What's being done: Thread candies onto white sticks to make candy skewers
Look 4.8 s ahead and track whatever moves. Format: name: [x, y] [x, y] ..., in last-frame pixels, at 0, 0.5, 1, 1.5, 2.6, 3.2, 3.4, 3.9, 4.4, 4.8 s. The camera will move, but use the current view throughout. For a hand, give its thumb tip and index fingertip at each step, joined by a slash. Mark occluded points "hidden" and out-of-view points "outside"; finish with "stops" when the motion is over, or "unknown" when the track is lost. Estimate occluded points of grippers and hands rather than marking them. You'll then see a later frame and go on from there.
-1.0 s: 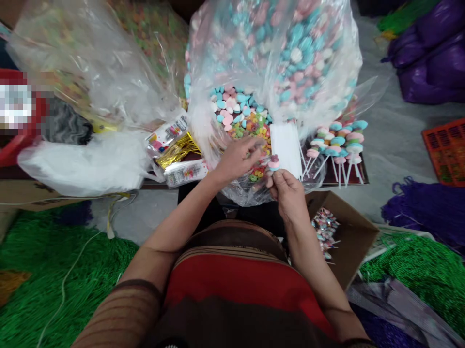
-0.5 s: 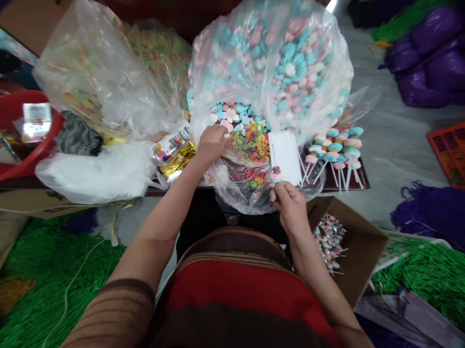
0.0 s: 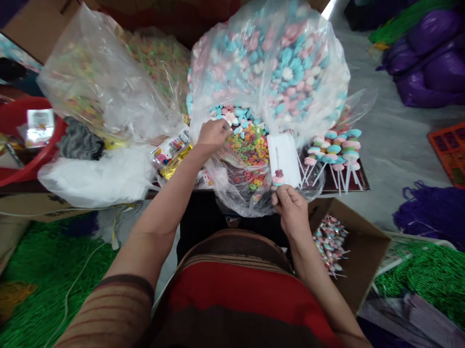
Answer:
white stick with threaded candies: [278, 178] [278, 173] [274, 158] [275, 158] [269, 193] [274, 188] [272, 185] [285, 181] [283, 180] [266, 181]
pink flower marshmallow: hidden hidden [261, 165] [263, 168] [254, 164] [262, 167] [269, 175] [284, 170] [282, 168] [263, 170]
left hand: [228, 134]/[228, 133] [230, 134]/[233, 132] [263, 162]/[256, 161] [261, 167]/[258, 165] [256, 167]/[257, 161] [261, 169]/[264, 163] [266, 176]/[276, 172] [240, 145]/[238, 146] [238, 148]/[242, 146] [247, 144]/[241, 146]
right hand: [278, 184]/[273, 198] [274, 179]/[276, 192] [261, 167]/[260, 168] [261, 168]/[268, 173] [273, 204]/[267, 209] [276, 195]/[269, 202] [270, 188]/[266, 200] [285, 188]/[276, 193] [284, 189]/[275, 193] [270, 190]/[263, 197]

